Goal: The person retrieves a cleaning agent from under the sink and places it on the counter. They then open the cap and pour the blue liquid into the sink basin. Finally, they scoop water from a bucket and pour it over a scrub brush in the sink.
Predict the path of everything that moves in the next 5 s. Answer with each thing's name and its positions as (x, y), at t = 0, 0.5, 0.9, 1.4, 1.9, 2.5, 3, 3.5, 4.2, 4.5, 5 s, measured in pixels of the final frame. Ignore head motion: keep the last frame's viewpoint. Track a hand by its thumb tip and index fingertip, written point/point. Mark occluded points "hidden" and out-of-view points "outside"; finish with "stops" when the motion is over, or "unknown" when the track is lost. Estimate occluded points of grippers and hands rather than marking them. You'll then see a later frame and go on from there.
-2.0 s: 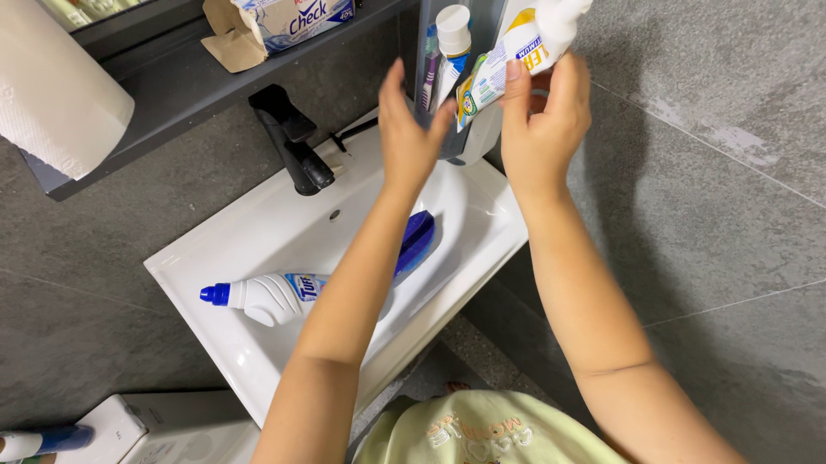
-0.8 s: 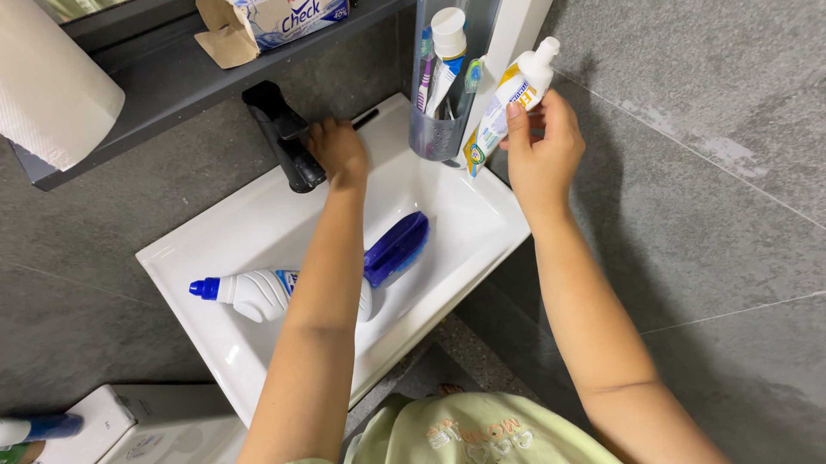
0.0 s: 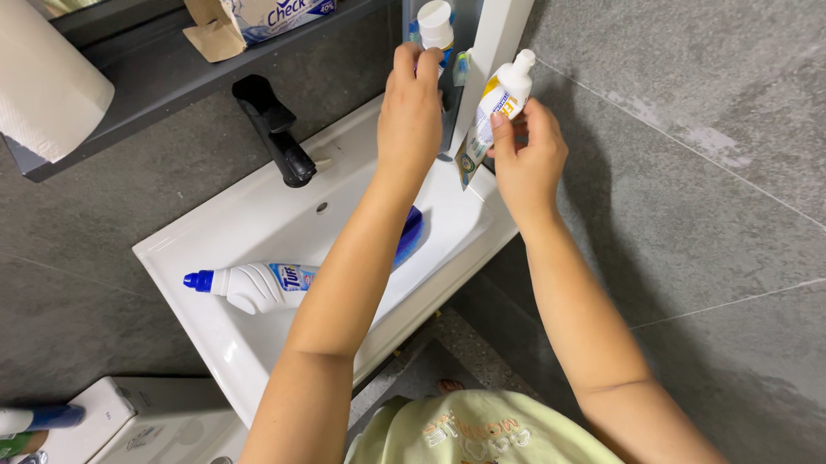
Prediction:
white and yellow toothpaste tube: (496, 113) (498, 117) (472, 124) (391, 127) (405, 113) (403, 107) (402, 105) (390, 99) (389, 98) (389, 100) (439, 73)
purple toothbrush: (414, 35) (414, 35) (414, 35) (412, 92) (404, 67) (395, 14) outside (457, 14) (432, 15) (421, 15) (421, 15)
left hand: (433, 96)/(435, 56) (444, 117)/(433, 77) (463, 160)/(438, 92) (425, 151)/(390, 118) (438, 138)/(406, 108) (434, 124)/(396, 102) (434, 121)/(393, 99) (424, 126)/(383, 98) (420, 126)/(383, 97) (418, 128)/(383, 97) (453, 125)/(419, 71)
right hand: (497, 114)/(509, 99) (497, 119)/(512, 103) (473, 124)/(483, 108) (426, 49)/(421, 27) (411, 55)/(416, 27) outside outside outside (446, 114)/(449, 91) (433, 104)/(426, 80) (439, 58)/(451, 16)

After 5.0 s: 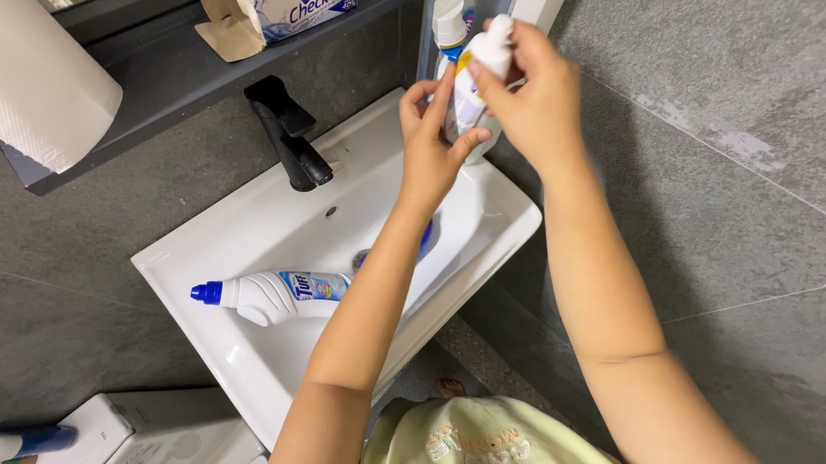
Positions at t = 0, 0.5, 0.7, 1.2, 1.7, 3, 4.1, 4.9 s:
white and yellow toothpaste tube: (475, 80) (528, 76) (536, 77) (536, 65) (522, 59) (482, 84) (511, 64) (511, 64)
black razor: (448, 103) (449, 98) (449, 101) (453, 89) (451, 107) (483, 115) stops
left hand: (479, 132)/(448, 75) (457, 114)/(438, 105) (460, 110)/(442, 112) (456, 99)/(450, 98) (446, 124)/(447, 96) (471, 122)/(418, 79) (478, 133)/(426, 84) (473, 137)/(423, 80)
right hand: (476, 64)/(492, 20) (536, 41)/outside (545, 42)/outside (546, 34)/outside (531, 26)/outside (471, 78)/(505, 17) (495, 79)/(551, 44) (476, 94)/(551, 39)

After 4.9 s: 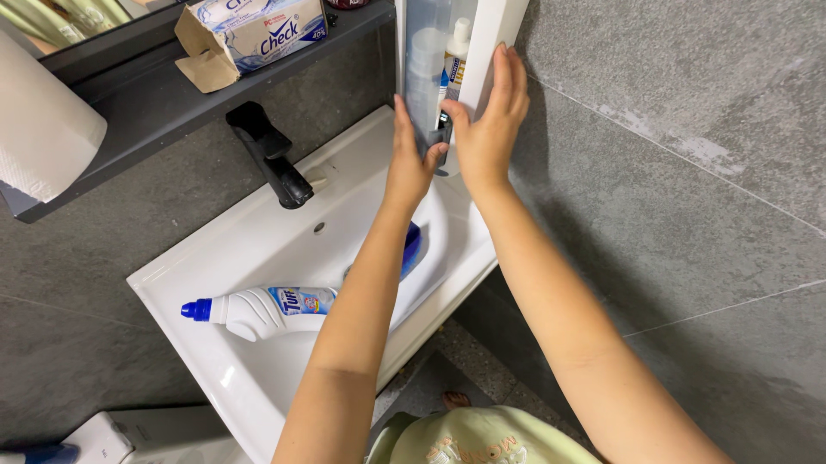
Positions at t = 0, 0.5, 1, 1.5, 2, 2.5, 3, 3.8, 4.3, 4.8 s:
white and yellow toothpaste tube: (454, 67) (454, 67) (454, 67) (454, 67) (454, 67) (406, 96) (418, 89) (411, 66) (417, 96) (366, 101)
translucent gray toothbrush holder door with cup: (426, 77) (424, 79) (425, 76) (423, 77) (423, 81) (421, 83) (415, 80) (416, 84) (410, 66) (410, 66)
left hand: (447, 145)/(394, 95) (445, 144)/(396, 95) (445, 146)/(394, 95) (441, 147)/(394, 96) (405, 139)/(388, 102) (429, 136)/(395, 95) (439, 136)/(389, 106) (431, 137)/(386, 95) (423, 142)/(392, 96) (404, 126)/(390, 111)
right hand: (443, 104)/(502, 50) (455, 122)/(499, 53) (456, 121)/(499, 53) (451, 117)/(493, 59) (435, 90)/(458, 26) (421, 85)/(430, 49) (438, 93)/(451, 100) (421, 49)/(438, 22) (453, 51)/(466, 18) (426, 128)/(449, 80)

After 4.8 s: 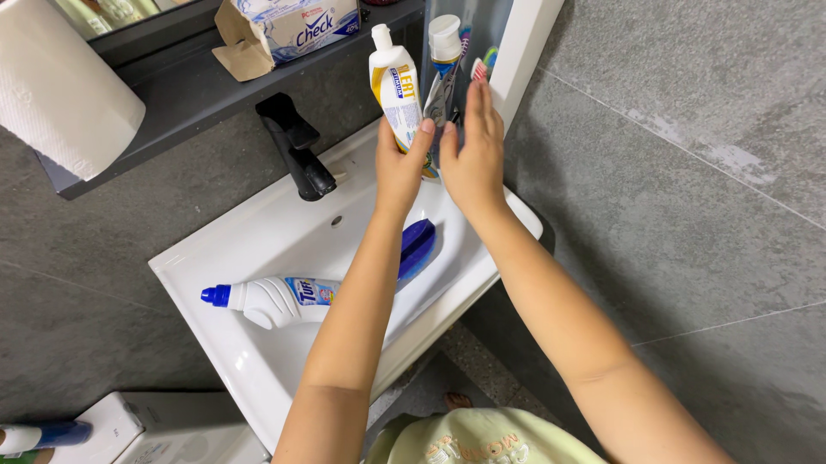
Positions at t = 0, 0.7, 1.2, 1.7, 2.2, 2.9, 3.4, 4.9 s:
white and yellow toothpaste tube: (399, 97) (396, 84) (385, 68) (380, 66) (397, 78) (492, 66) (476, 49) (469, 79)
black razor: hidden hidden hidden hidden hidden hidden (414, 111) (445, 131)
purple toothbrush: (463, 44) hidden hidden (487, 1) (481, 26) (475, 52) stops
left hand: (427, 124)/(414, 109) (437, 113)/(406, 99) (427, 96)/(397, 90) (423, 93)/(396, 90) (437, 111)/(410, 100) (441, 118)/(434, 116) (385, 90)/(379, 85) (436, 102)/(436, 97)
right hand: (449, 127)/(476, 80) (458, 55)/(461, 17) (454, 41)/(456, 29) outside (453, 65)/(464, 25) (513, 35)/outside (487, 45)/(516, 9) (461, 123)/(468, 92)

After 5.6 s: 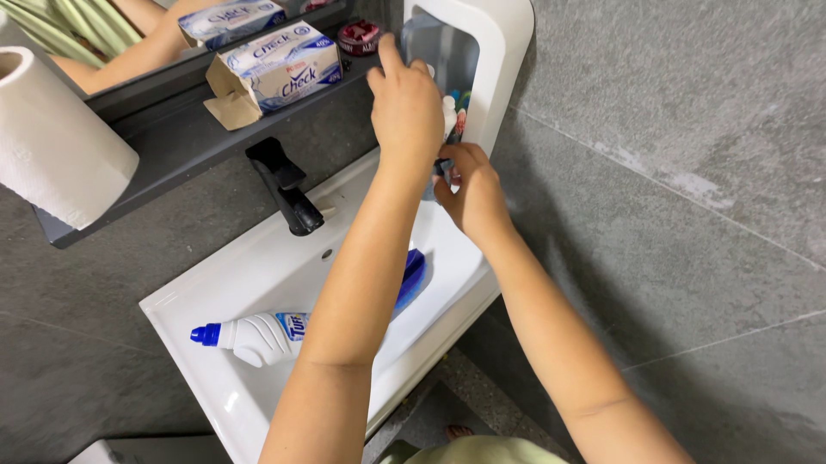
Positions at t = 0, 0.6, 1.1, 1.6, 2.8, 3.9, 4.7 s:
blue and white toothpaste tube: (429, 75) (424, 108) (447, 72) (435, 91) (439, 105) stops
left hand: (432, 91)/(419, 79) (428, 135)/(416, 127) (431, 108)/(425, 106) (436, 113)/(392, 77) (432, 135)/(408, 98) stops
right hand: (439, 180)/(440, 154) (441, 181)/(443, 156) (436, 173)/(439, 140) (452, 159)/(447, 138) (443, 164)/(459, 147) (440, 166)/(445, 159) (448, 159)/(457, 126)

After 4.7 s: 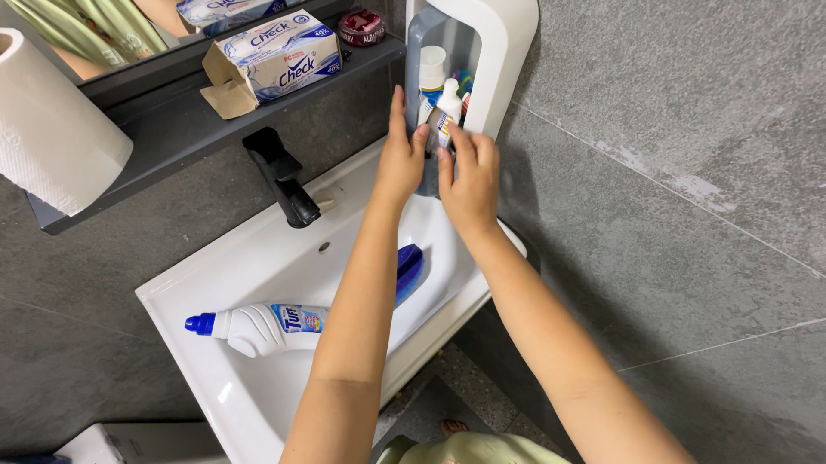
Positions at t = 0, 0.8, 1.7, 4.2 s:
white and yellow toothpaste tube: (445, 119) (458, 110) (466, 205) hidden
translucent gray toothbrush holder door with cup: (431, 95) (439, 99) (435, 87) (433, 118)
left hand: (426, 127)/(399, 89) (433, 142)/(403, 95) (446, 164)/(403, 117) (266, 147)/(259, 158)
right hand: (444, 153)/(454, 120) (473, 110)/(497, 81) (464, 181)/(468, 160) unknown

